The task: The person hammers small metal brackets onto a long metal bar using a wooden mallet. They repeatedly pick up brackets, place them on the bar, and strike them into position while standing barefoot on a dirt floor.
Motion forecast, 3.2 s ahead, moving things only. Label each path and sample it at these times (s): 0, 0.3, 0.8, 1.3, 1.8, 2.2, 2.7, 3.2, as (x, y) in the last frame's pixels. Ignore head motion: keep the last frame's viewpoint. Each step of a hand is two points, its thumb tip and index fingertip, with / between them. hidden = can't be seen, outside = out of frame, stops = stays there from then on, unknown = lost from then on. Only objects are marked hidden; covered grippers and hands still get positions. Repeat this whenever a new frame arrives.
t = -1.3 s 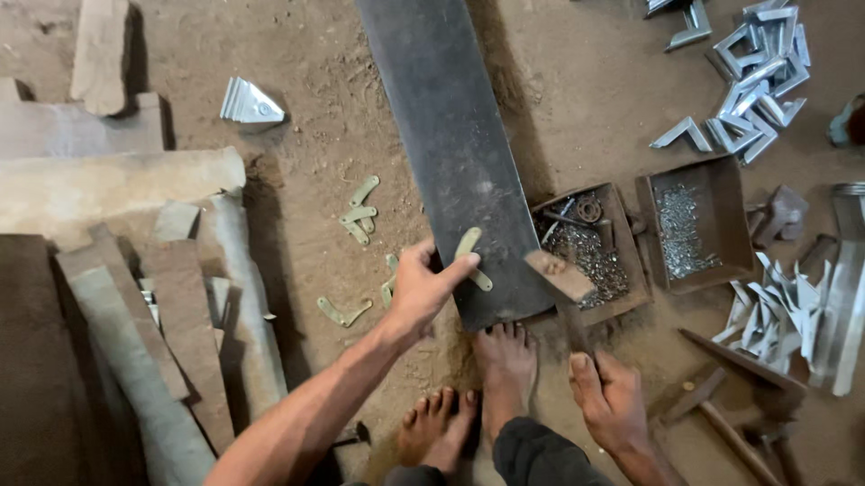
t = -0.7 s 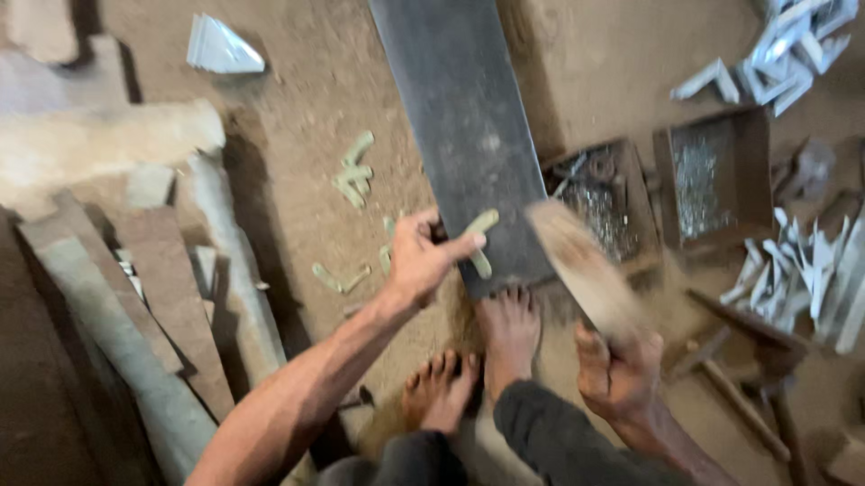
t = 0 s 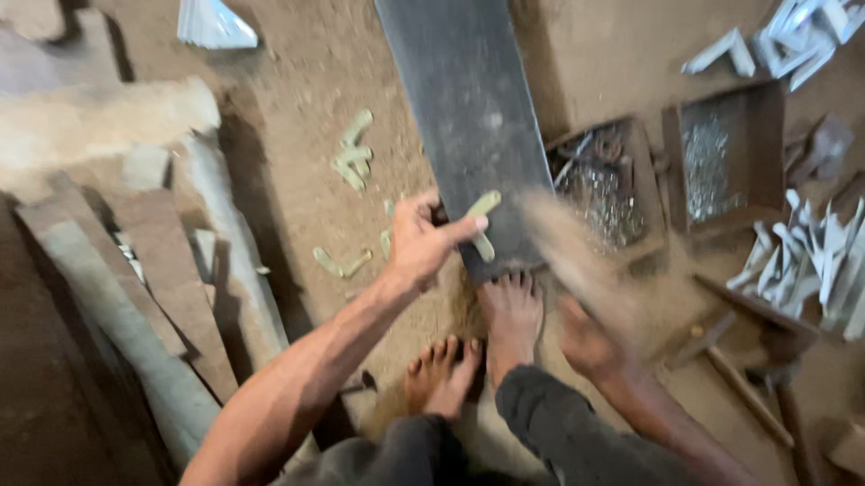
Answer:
wooden mallet: (576, 267) (582, 305) hidden hidden hidden hidden hidden (620, 320)
brass-colored V-shaped bracket: (478, 223) (425, 205) (339, 128) hidden hidden hidden hidden hidden
brass-colored V-shaped bracket: hidden outside outside outside outside outside (431, 20) (487, 182)
left hand: (485, 220)/(485, 205) (431, 200)/(420, 198) (377, 174)/(366, 169) (349, 225)/(344, 214) (404, 254)/(402, 237) (405, 235)/(403, 211) outside (497, 201)/(443, 131)
right hand: (556, 296)/(575, 284) (562, 294)/(589, 280) (562, 195)/(598, 173) outside outside (451, 17)/outside (497, 259)/(510, 245) (609, 337)/(621, 313)

